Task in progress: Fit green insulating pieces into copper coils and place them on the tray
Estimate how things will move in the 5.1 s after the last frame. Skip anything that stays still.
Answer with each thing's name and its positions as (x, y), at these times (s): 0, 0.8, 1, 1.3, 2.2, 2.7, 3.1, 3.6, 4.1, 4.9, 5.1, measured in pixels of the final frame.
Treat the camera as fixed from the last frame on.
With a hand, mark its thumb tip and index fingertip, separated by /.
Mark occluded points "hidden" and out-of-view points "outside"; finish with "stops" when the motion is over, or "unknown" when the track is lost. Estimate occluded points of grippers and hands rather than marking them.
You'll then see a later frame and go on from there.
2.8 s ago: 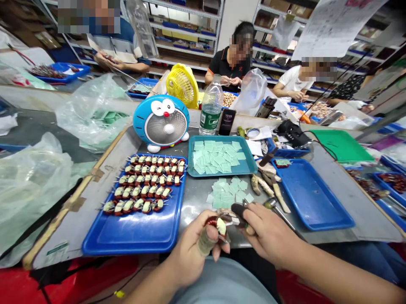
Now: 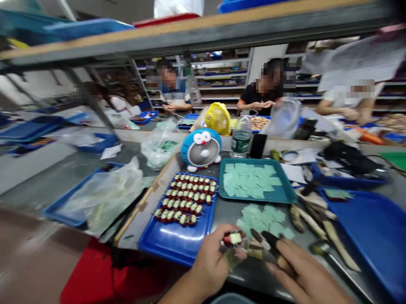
copper wire coil with pale yellow core: (233, 239) (233, 243) (233, 242) (231, 240) (230, 237) (234, 240) (236, 251) (237, 244) (236, 240) (238, 242) (241, 246)
pliers with tape-wrapped green handles: (271, 255) (266, 253) (266, 253) (263, 247) (269, 245) (264, 250) (266, 248) (275, 245) (261, 244) (279, 258) (274, 257)
left hand: (245, 254)/(240, 234) (243, 257)/(240, 239) (242, 256)/(239, 238) (239, 253)/(238, 235) (235, 248)/(239, 234) (241, 253)/(242, 241) (235, 259)/(248, 259) (244, 256)/(245, 248) (244, 252)/(245, 241) (246, 261)/(235, 234) (249, 265)/(237, 239)
right hand: (274, 268)/(274, 260) (267, 265)/(269, 267) (270, 263)/(264, 258) (272, 255)/(263, 250) (271, 253)/(273, 254) (270, 254)/(266, 255) (271, 253)/(271, 253) (274, 250)/(271, 246) (266, 249)/(265, 251) (278, 272)/(275, 257) (276, 269)/(273, 259)

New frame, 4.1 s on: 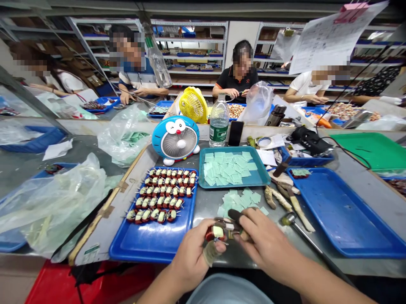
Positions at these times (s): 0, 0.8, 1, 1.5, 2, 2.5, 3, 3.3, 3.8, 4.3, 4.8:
copper wire coil with pale yellow core: (215, 233) (217, 235) (221, 238) (223, 245) (220, 241) (224, 242) (224, 244) (225, 247) (223, 241) (227, 250) (223, 243)
pliers with tape-wrapped green handles: (240, 231) (256, 241) (251, 241) (255, 246) (258, 241) (258, 240) (258, 240) (256, 241) (255, 242) (255, 251) (252, 244)
left hand: (223, 245)/(224, 232) (226, 253)/(214, 228) (229, 255)/(216, 232) (230, 262)/(231, 244) (220, 248)/(229, 239) (225, 253)/(230, 237) (223, 253)/(234, 245) (220, 250)/(234, 249) (227, 253)/(222, 232) (239, 266)/(234, 252) (235, 257)/(234, 234)
right hand: (245, 235)/(244, 237) (255, 254)/(252, 240) (254, 252)/(251, 243) (257, 252)/(261, 254) (264, 247)/(265, 251) (267, 242)/(265, 244) (272, 241)/(262, 241) (271, 242)/(261, 242) (255, 251)/(251, 245) (265, 257)/(267, 264) (261, 249)/(257, 252)

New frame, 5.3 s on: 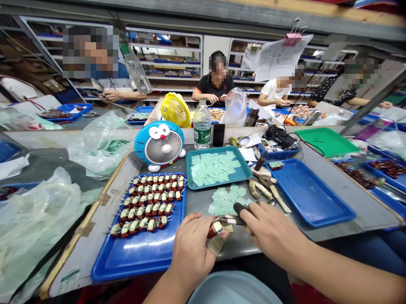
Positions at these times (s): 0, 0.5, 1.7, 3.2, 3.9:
copper wire coil with pale yellow core: (216, 228) (205, 233) (214, 243) (206, 236) (207, 226)
pliers with tape-wrapped green handles: (241, 223) (242, 225) (246, 236) (231, 230) (235, 233)
left hand: (223, 232)/(221, 224) (209, 241)/(213, 235) (210, 242)/(222, 251) (212, 247)/(215, 232) (216, 234)/(215, 218)
right hand: (250, 223)/(244, 224) (249, 230)/(246, 230) (253, 237)/(254, 242) (238, 231)/(238, 235) (237, 238)/(239, 239)

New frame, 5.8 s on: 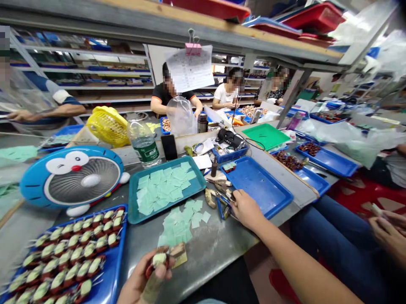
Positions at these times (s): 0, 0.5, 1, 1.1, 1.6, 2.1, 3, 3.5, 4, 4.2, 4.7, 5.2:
copper wire coil with pale yellow core: hidden hidden (134, 278) (135, 277) (162, 278) (175, 277) (152, 261) (168, 273) (165, 271) (166, 266) (163, 272) (163, 280)
pliers with tape-wrapped green handles: (231, 203) (233, 209) (203, 218) (205, 220) (208, 246) (200, 259) (198, 257) (203, 249) (202, 246) (204, 245) (203, 249) (202, 252)
pale green insulating square: hidden hidden hidden hidden (199, 249) (190, 261) (184, 257) (185, 258) (185, 258) (187, 256) (184, 262) (186, 261)
right hand: (235, 204)/(234, 203) (240, 214)/(239, 214) (209, 222)/(205, 218) (211, 226)/(208, 223) (194, 244)/(199, 249) (184, 267)/(186, 265) (185, 259)/(184, 261) (185, 268)/(183, 247) (184, 268)/(182, 253) (186, 265)/(183, 251) (185, 272)/(180, 254) (183, 276)/(180, 252)

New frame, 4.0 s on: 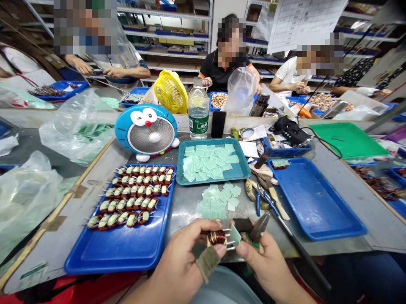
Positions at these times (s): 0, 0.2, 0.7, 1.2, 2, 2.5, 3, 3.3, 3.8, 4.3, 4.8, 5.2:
copper wire coil with pale yellow core: (216, 238) (218, 235) (217, 240) (217, 246) (220, 245) (227, 252) (229, 253) (228, 259) (228, 260) (234, 252) (233, 247) (239, 251)
pliers with tape-wrapped green handles: (256, 234) (257, 234) (254, 237) (251, 238) (256, 243) (258, 241) (269, 250) (267, 255) (268, 264) (260, 246) (268, 245) (277, 244)
pale green insulating square: (235, 236) (236, 235) (231, 238) (232, 238) (236, 238) (239, 240) (244, 244) (243, 247) (243, 250) (243, 248) (245, 245) (252, 246)
left hand: (221, 251)/(219, 232) (224, 244)/(220, 230) (220, 252)/(223, 234) (222, 259)/(230, 229) (225, 261)/(234, 246) (233, 269)/(239, 254) (239, 278)/(242, 245) (240, 280)/(240, 249) (238, 283)/(241, 248) (226, 265)/(238, 247) (236, 268)/(246, 253) (243, 276)/(250, 242)
right hand: (236, 246)/(229, 229) (238, 244)/(229, 227) (233, 248)/(226, 229) (231, 250)/(225, 226) (234, 254)/(228, 229) (236, 255)/(231, 234) (242, 258)/(241, 234) (241, 261)/(240, 238) (243, 263)/(239, 237) (246, 257)/(236, 239) (246, 257)/(242, 231) (253, 259)/(249, 231)

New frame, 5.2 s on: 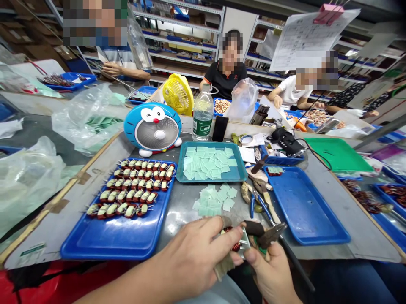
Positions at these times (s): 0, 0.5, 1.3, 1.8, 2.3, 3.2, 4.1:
copper wire coil with pale yellow core: (233, 240) (232, 244) (232, 253) (229, 243) (219, 242) (209, 243) (209, 244)
pliers with tape-wrapped green handles: (267, 239) (266, 245) (266, 255) (257, 247) (245, 255) (233, 254) (237, 258)
pale green insulating square: (244, 240) (243, 245) (242, 252) (238, 244) (228, 246) (219, 247) (219, 251)
left hand: (236, 261)/(244, 232) (235, 262)/(243, 237) (239, 276)/(244, 243) (235, 263)/(239, 255) (220, 232)/(216, 245) (211, 244)/(221, 239) (214, 240)/(218, 252)
right hand: (245, 251)/(243, 227) (242, 256)/(242, 233) (242, 264)/(243, 238) (239, 256)/(234, 236) (229, 265)/(225, 234) (221, 260)/(218, 235) (217, 262)/(218, 242)

